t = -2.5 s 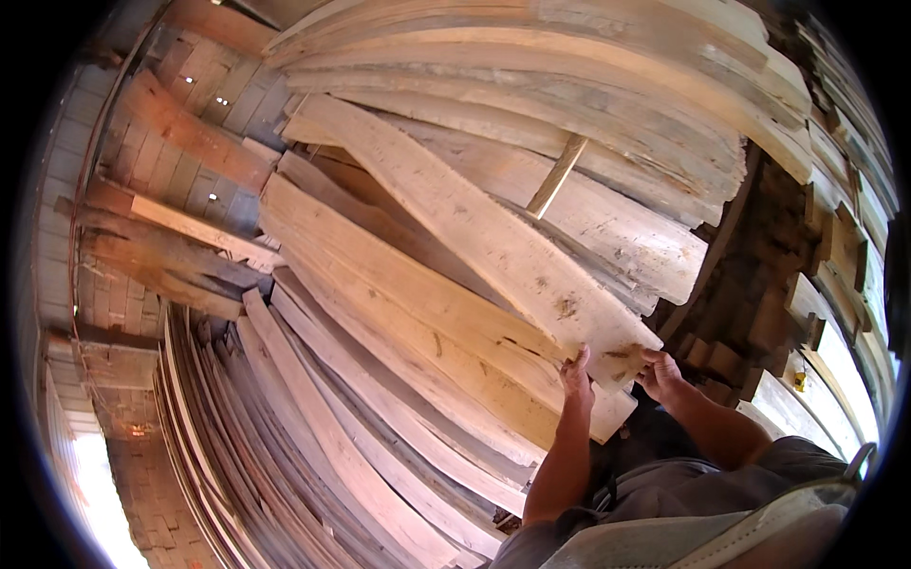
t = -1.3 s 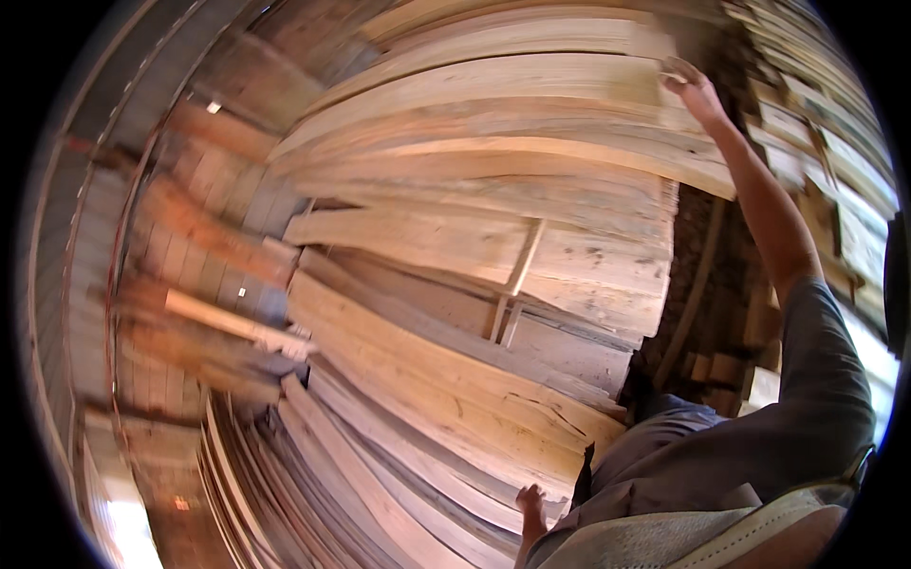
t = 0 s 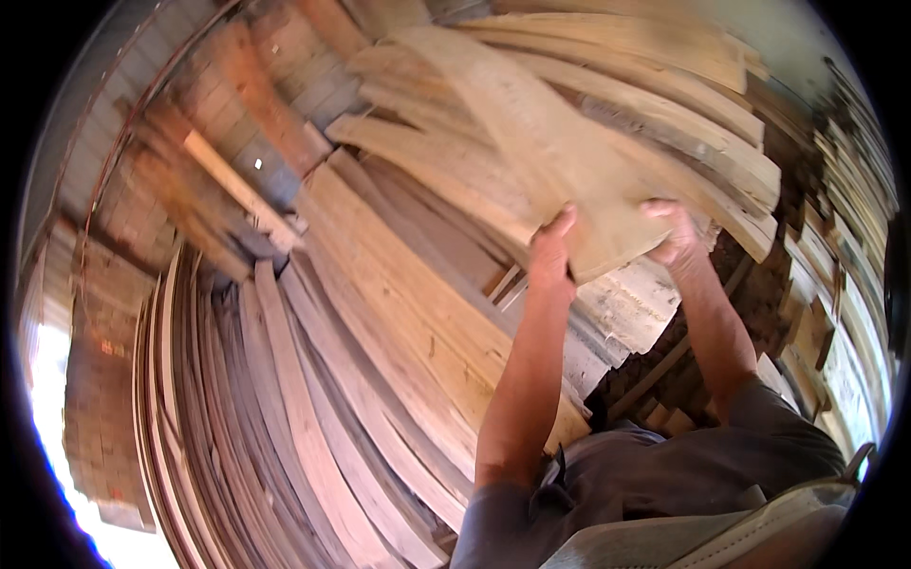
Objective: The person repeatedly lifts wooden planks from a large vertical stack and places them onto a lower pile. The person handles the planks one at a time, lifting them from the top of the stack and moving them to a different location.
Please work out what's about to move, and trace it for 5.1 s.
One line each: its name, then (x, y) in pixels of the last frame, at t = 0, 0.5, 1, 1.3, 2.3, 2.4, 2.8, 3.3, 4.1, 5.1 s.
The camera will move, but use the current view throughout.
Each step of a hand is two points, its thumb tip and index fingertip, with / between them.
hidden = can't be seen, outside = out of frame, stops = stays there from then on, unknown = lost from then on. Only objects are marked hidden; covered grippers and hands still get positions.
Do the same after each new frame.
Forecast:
wide smooth yellowish plank: (527, 121) (497, 196) (532, 172) (507, 159) (453, 282) (464, 291) (477, 301) (462, 270) (438, 298) (429, 298)
left hand: (570, 206)/(574, 200) (490, 361)/(499, 340) (592, 348)/(566, 334) (597, 316)/(601, 318) (521, 414)/(504, 421) (525, 418)/(508, 424) (544, 419)/(508, 419) (578, 393)/(540, 390) (512, 398)/(502, 403) (512, 400)/(508, 408)
right hand: (647, 207)/(616, 195) (557, 371)/(542, 331) (635, 352)/(629, 323) (613, 364)/(626, 324) (580, 394)/(587, 381) (566, 384)/(570, 372) (538, 384)/(538, 374) (554, 373)/(566, 358) (545, 396)/(557, 381) (542, 394)/(557, 381)

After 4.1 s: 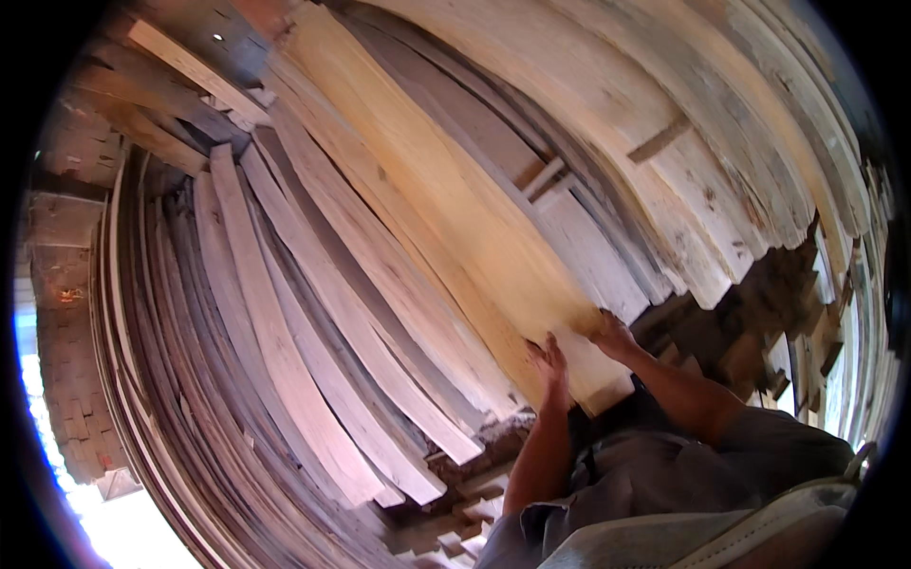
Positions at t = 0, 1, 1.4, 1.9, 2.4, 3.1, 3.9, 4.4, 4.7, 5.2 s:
wide smooth yellowish plank: (455, 192) (446, 193) (441, 201) (458, 220) (473, 191) (475, 202) (452, 200) (447, 197) (465, 201) (465, 207)
left hand: (547, 334)/(530, 335) (548, 337)/(538, 344) (529, 357)/(536, 359) (546, 374)/(553, 373) (616, 303)/(578, 302) (586, 314)/(574, 312) (535, 275)/(501, 277) stops
right hand: (589, 338)/(599, 317) (587, 335)/(599, 317) (577, 352)/(596, 327) (598, 372)/(614, 346) (645, 344)/(665, 312) (635, 319)/(635, 316) (638, 317)/(645, 304) (638, 322)/(648, 309) stops

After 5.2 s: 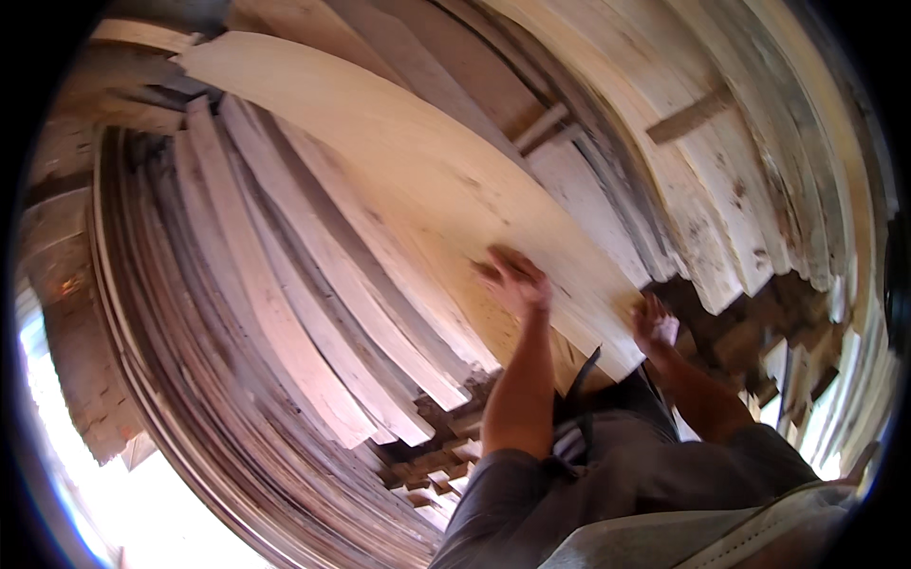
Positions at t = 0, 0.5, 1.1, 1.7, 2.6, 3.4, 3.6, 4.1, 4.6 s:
wide smooth yellowish plank: (441, 164) (427, 166) (449, 176) (443, 170) (484, 186) (467, 208) (469, 228) (437, 181) (437, 181)
left hand: (519, 256)/(486, 250) (519, 253)/(483, 247) (527, 269)/(480, 270) (513, 255)/(475, 261) (576, 215)/(515, 153) (530, 304)/(482, 299) (525, 321)/(482, 315) (526, 319)/(498, 315) (534, 311)/(524, 308)
right hand: (634, 311)/(646, 298) (632, 304)/(642, 295) (629, 299)/(641, 296) (622, 286)/(629, 286) (567, 345)/(539, 358) (632, 383)/(624, 384) (627, 377)/(621, 377) (649, 386)/(647, 385) (641, 409)/(640, 408)

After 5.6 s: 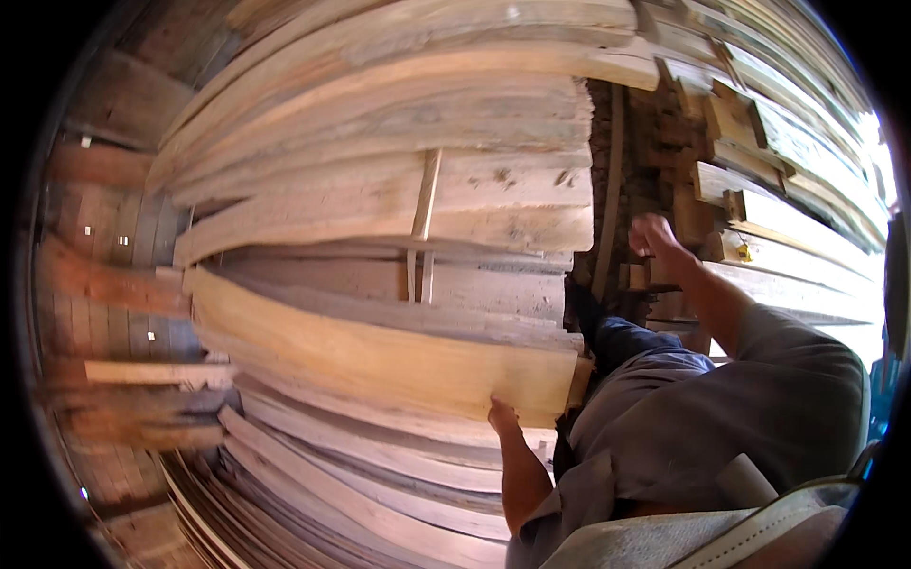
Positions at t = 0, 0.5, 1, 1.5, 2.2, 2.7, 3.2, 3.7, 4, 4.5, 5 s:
wavy-edged plank with a small hole: (391, 21) (391, 21) (385, 29) (361, 49) (319, 254) (353, 301) (353, 301) (377, 264) (361, 255) (353, 267) (327, 345)
left hand: (488, 395)/(507, 402) (502, 397)/(504, 399) (546, 455)/(538, 456) (516, 420)/(510, 425) (518, 253)/(475, 266) (524, 329)/(488, 334) (522, 384)/(490, 389) (536, 351)/(508, 344) (536, 328)/(517, 326) (515, 316)/(510, 325) (497, 369)/(510, 365)
right hand: (632, 223)/(632, 228) (657, 27)/(661, 20) outside (613, 10)/(610, 1) (620, 239)/(625, 210) (624, 272)/(629, 256) (615, 249)/(613, 258) (590, 285)/(600, 275) (578, 280)/(579, 276) (620, 308)/(618, 304) (600, 334)/(583, 342)

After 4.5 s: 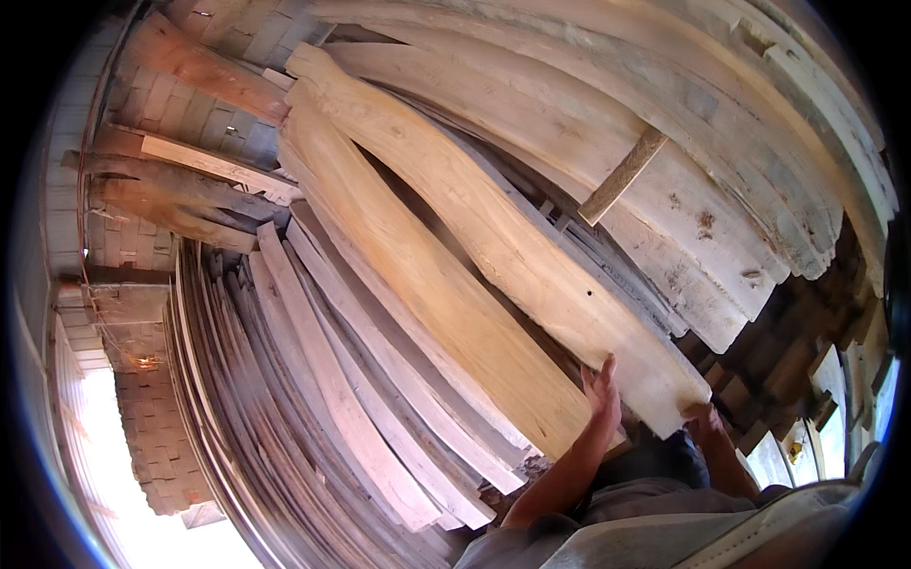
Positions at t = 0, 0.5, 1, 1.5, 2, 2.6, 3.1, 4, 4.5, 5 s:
pale plank with dark knots: (591, 142) (591, 142) (591, 142) (591, 142) (591, 142) (591, 142) (590, 142) (548, 170) (560, 165) (547, 155)
wavy-edged plank with a small hole: (498, 235) (405, 317) (325, 409) (407, 361) (419, 309) (425, 291) (408, 294) stops
left hand: (605, 359)/(591, 357) (552, 397)/(565, 398) (549, 402)/(518, 396) (506, 405)/(492, 406) (498, 405)/(469, 407) (517, 392)/(496, 376) (516, 398)/(497, 384) (522, 395)/(501, 382) (515, 398)/(498, 384) (512, 395)/(494, 382)
right hand: (686, 417)/(687, 412) (658, 437)/(638, 426) (620, 482)/(631, 449) (608, 456)/(624, 427) (668, 421)/(681, 398) (749, 362)/(748, 368) (769, 272)/(764, 268) (756, 309)/(756, 299) (754, 305)/(756, 298) (862, 304)/(862, 297)

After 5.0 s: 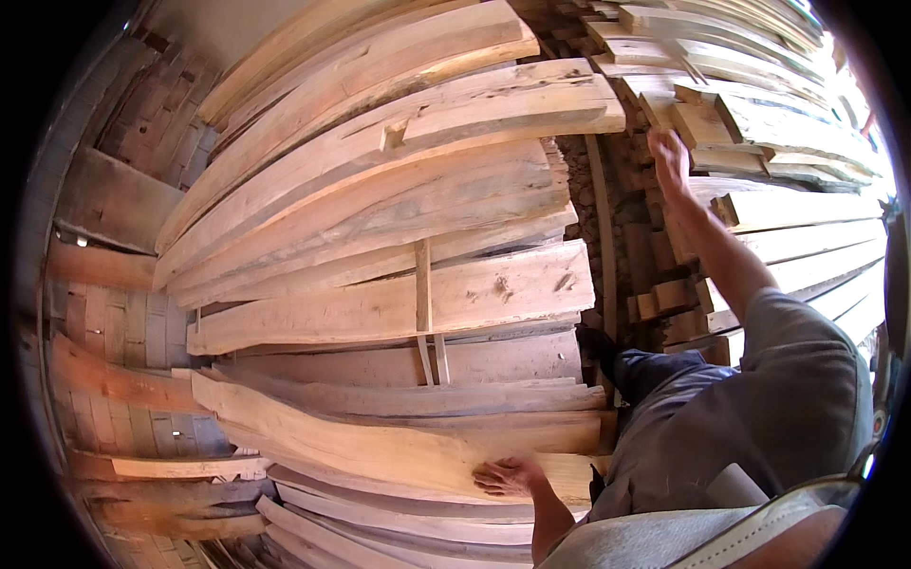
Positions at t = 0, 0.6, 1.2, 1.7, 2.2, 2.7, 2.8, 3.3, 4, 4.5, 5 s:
thick plank with a notch: (363, 149) (370, 143) (364, 233) (346, 293) (365, 260) (370, 319) (364, 317) (388, 309) (382, 346) (395, 429) (391, 459)
left hand: (502, 461)/(484, 464) (508, 456)/(488, 457) (506, 450)/(485, 455) (542, 329)/(500, 330) (551, 272)/(507, 268) (530, 422)/(495, 429) (529, 429)/(497, 435) (561, 454)/(541, 452) (544, 346)/(549, 327) (541, 440)/(542, 431) (521, 487)/(526, 480)
right hand: (653, 139)/(651, 135) (599, 67)/(596, 61) (618, 219)/(609, 212) (610, 329)/(592, 307) (611, 254)/(599, 220) (607, 325)/(583, 297) (608, 308)/(587, 278) (608, 252)/(611, 219) (611, 296)/(594, 297) (598, 407)/(579, 392) (580, 473)/(569, 451)

